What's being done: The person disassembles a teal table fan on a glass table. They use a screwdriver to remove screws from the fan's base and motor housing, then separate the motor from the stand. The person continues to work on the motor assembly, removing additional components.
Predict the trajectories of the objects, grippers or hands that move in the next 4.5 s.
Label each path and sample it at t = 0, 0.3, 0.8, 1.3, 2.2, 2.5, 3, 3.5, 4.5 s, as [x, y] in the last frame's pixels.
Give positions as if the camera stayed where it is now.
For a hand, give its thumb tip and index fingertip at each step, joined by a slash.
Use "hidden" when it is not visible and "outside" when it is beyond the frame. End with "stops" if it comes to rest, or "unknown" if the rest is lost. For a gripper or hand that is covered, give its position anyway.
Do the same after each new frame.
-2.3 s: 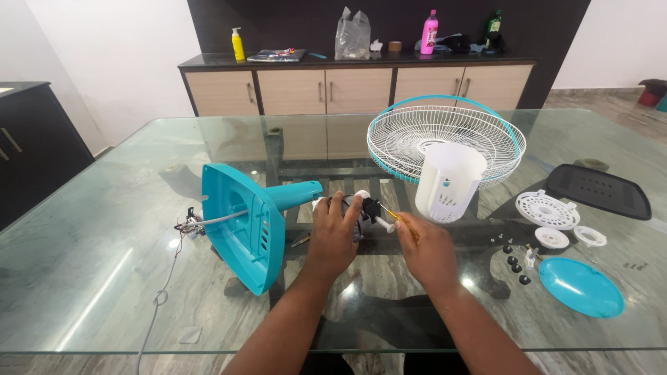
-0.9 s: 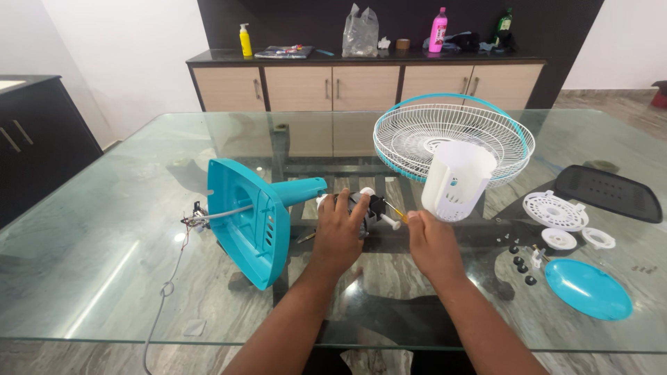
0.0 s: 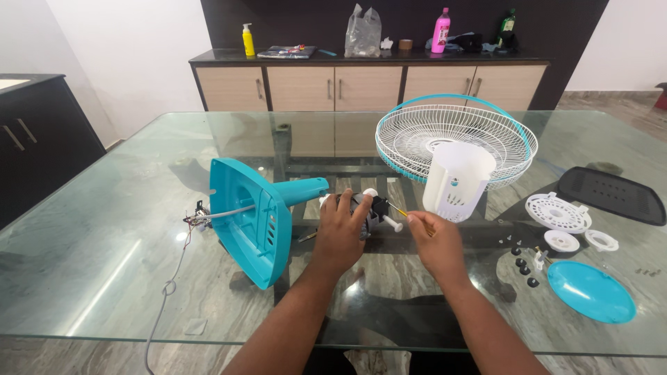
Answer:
yellow-handled screwdriver: [406, 215] [406, 214] [406, 214] [406, 216] [411, 222] [409, 218] [407, 218] [419, 208] [412, 221]
left hand: [357, 234]/[369, 194] [358, 234]/[368, 194] [357, 234]/[368, 194] [358, 235]/[369, 194] [357, 234]/[369, 194] [358, 233]/[368, 194] [357, 234]/[368, 194] [359, 237]/[369, 195] [363, 236]/[382, 202]
right hand: [410, 216]/[407, 215] [407, 220]/[406, 208] [411, 215]/[412, 210] [413, 214]/[414, 223] [406, 222]/[409, 215] [411, 214]/[411, 213] [410, 216]/[411, 214] [417, 215]/[421, 198] [400, 217]/[406, 216]

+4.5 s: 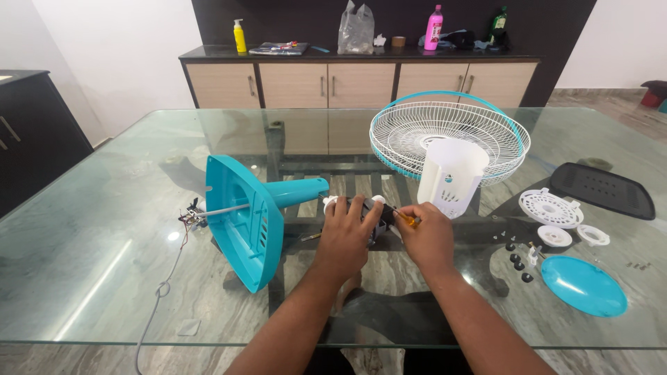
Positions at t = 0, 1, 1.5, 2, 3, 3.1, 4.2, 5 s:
yellow-handled screwdriver: [407, 219] [423, 215] [501, 225] [489, 235] [404, 240] stops
left hand: [359, 235]/[378, 200] [360, 237]/[377, 200] [358, 236]/[365, 194] stops
right hand: [395, 215]/[401, 214] [412, 209]/[418, 205] [487, 223]/[493, 217] [484, 245]/[486, 240] [404, 237]/[402, 233] [407, 238]/[401, 236] stops

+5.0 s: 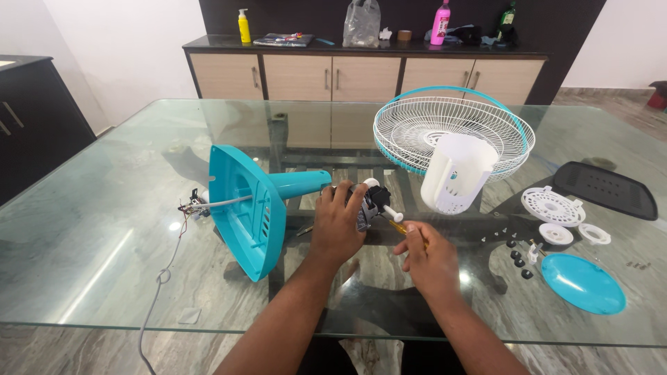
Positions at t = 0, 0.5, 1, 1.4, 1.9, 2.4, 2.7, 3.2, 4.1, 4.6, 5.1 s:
right hand: [410, 227]/[401, 225] [404, 230]/[401, 224] [404, 234]/[405, 224] [408, 231]/[395, 243] [397, 237]/[398, 235] [396, 233]/[400, 234] [394, 229]/[403, 236] [391, 231]/[402, 236] [389, 239]/[398, 230] [396, 238]/[397, 227] [398, 237]/[398, 222]

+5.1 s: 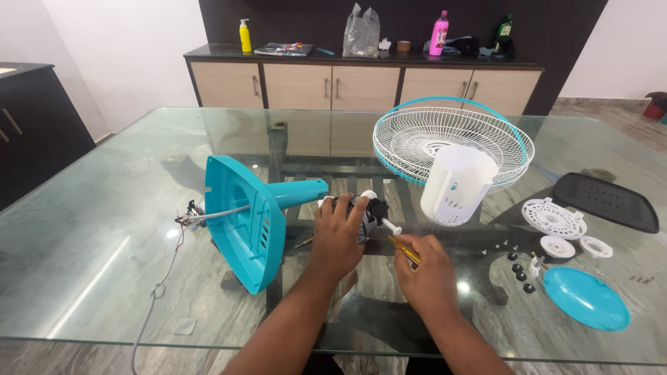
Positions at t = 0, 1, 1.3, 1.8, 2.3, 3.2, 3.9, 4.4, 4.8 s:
yellow-handled screwdriver: [403, 249] [400, 250] [401, 250] [401, 252] [400, 247] [406, 211] [398, 219] [405, 230] [461, 235]
right hand: [399, 252]/[399, 236] [396, 250]/[399, 245] [397, 249]/[398, 247] [395, 247]/[400, 246] [395, 243]/[396, 241] [402, 223]/[403, 218] [383, 222]/[391, 219] [399, 231]/[396, 232] [454, 237]/[448, 237]

